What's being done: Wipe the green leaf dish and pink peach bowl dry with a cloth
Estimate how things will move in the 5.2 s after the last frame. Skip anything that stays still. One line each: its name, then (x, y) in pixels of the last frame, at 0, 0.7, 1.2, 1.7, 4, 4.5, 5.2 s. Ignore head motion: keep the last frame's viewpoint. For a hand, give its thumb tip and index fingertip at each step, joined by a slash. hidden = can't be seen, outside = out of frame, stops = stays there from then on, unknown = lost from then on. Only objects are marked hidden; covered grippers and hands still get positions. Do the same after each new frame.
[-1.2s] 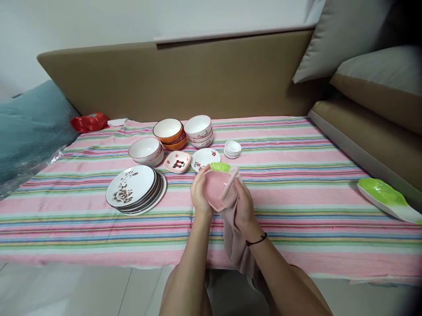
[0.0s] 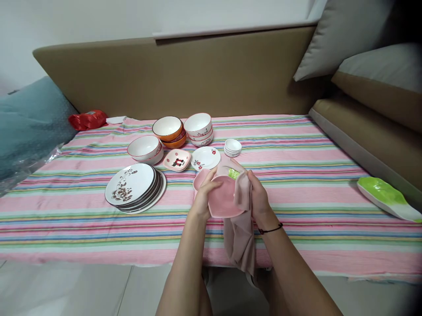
pink peach-shaped bowl: (226, 195) (230, 195) (231, 200) (229, 199) (229, 197) (218, 188) (220, 190)
left hand: (222, 181)/(222, 164) (228, 182)/(224, 165) (231, 185)/(231, 169) (230, 184)/(226, 168) (227, 184)/(224, 169) (208, 178)/(203, 166) (213, 181)/(211, 167)
right hand: (246, 171)/(234, 163) (239, 173)/(240, 175) (239, 177)/(236, 182) (238, 179)/(235, 173) unknown

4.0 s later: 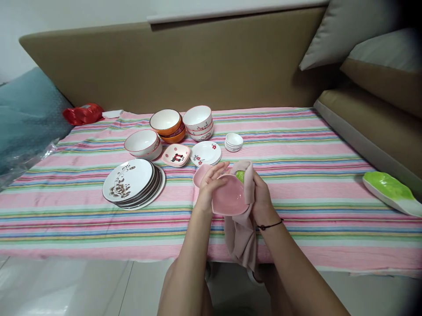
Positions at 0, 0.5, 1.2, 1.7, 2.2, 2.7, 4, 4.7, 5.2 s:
pink peach-shaped bowl: (230, 193) (218, 184) (221, 186) (223, 191) (222, 191) (226, 192) (227, 194) (224, 187) (229, 201)
dusty pink cloth: hidden (241, 219) (241, 221) (240, 223) (241, 223) (241, 225) (242, 229) (241, 221) (242, 229)
left hand: (228, 180)/(225, 165) (208, 173)/(203, 162) (214, 176)/(210, 162) (223, 182)/(217, 165) (219, 182)/(219, 168) (224, 182)/(220, 169) (224, 182)/(216, 168) (217, 174)/(204, 165) (231, 185)/(225, 173)

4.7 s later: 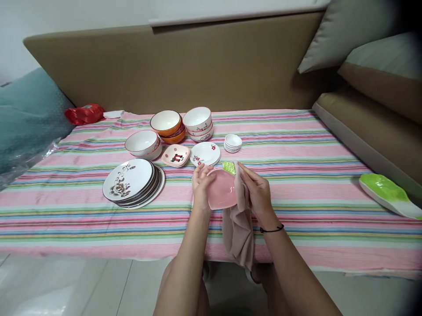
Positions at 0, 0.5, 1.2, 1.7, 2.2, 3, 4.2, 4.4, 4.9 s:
pink peach-shaped bowl: (222, 187) (227, 201) (221, 186) (222, 188) (221, 188) (221, 189) (229, 196) (227, 192) (228, 196)
dusty pink cloth: (238, 221) (239, 229) (238, 220) (238, 223) (239, 222) (239, 223) (240, 230) stops
left hand: (216, 175)/(203, 166) (229, 186)/(224, 174) (214, 176)/(206, 168) (214, 181)/(214, 174) (214, 181)/(213, 175) (220, 183)/(219, 175) (222, 185)/(221, 175) (219, 183)/(217, 174) (223, 185)/(220, 176)
right hand: (242, 173)/(239, 163) (237, 176)/(231, 173) (239, 174)/(237, 171) (240, 175)/(241, 165) (240, 175)/(238, 166) stops

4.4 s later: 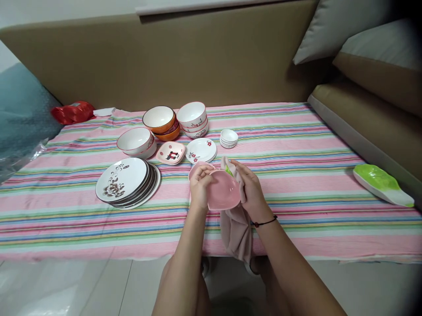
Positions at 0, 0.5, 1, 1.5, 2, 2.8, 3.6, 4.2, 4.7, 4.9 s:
pink peach-shaped bowl: (223, 189) (224, 192) (219, 187) (218, 190) (217, 189) (220, 194) (213, 182) (217, 188) (218, 193) (217, 195)
dusty pink cloth: (237, 224) (236, 224) (235, 219) (236, 220) (235, 218) (236, 221) (235, 215) (235, 215) (236, 217) (236, 219)
left hand: (215, 180)/(212, 170) (218, 182)/(215, 172) (213, 178)/(209, 170) (215, 182)/(213, 172) (213, 181)/(209, 171) (217, 185)/(215, 174) (204, 175)/(198, 168) (214, 179)/(208, 173) (216, 182)/(214, 174) (218, 185)/(216, 177)
right hand: (236, 167)/(231, 162) (235, 167)/(232, 161) (223, 176)/(225, 165) (227, 172)/(232, 179) (223, 178)/(224, 172) (230, 170)/(238, 183) (235, 169)/(234, 174) (232, 171)/(233, 177) (227, 179)/(240, 182) (228, 174)/(244, 184)

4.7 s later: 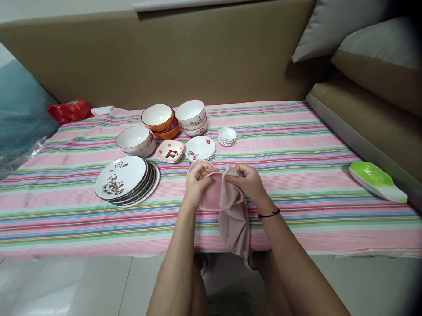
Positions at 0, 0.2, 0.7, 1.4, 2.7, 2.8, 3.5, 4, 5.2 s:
pink peach-shaped bowl: (216, 190) (216, 192) (214, 184) (222, 179) (227, 173) (227, 175) (222, 172) (221, 165) (221, 167)
left hand: (214, 179)/(212, 171) (217, 182)/(215, 174) (208, 175)/(201, 166) (217, 172)/(212, 163) (219, 172)/(221, 175) (217, 173)/(219, 176) (211, 168)/(213, 179) (212, 165)/(217, 171) (214, 167)/(216, 168)
right hand: (225, 176)/(238, 180) (227, 172)/(242, 182) (230, 166)/(237, 175) (231, 171)/(240, 185) (234, 169)/(245, 180) (233, 170)/(245, 181) (234, 170)/(240, 181) (227, 174)/(230, 172) (229, 169)/(229, 175)

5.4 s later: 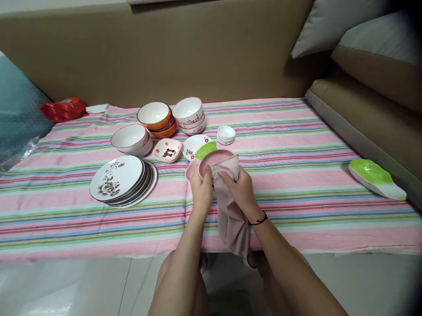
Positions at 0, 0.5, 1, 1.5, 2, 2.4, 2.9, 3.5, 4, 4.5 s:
pink peach-shaped bowl: (216, 164) (217, 159) (220, 160) (212, 159) (224, 169) (224, 172) (212, 167) (211, 161) (221, 165) (223, 174)
right hand: (221, 172)/(226, 173) (226, 171)/(228, 174) (223, 171)/(226, 177) (221, 175)/(222, 179) (226, 171)/(231, 174) (229, 170)/(238, 181) (209, 178)/(212, 177) (217, 174)/(218, 179) (217, 174)/(219, 176) (228, 175)/(233, 182)

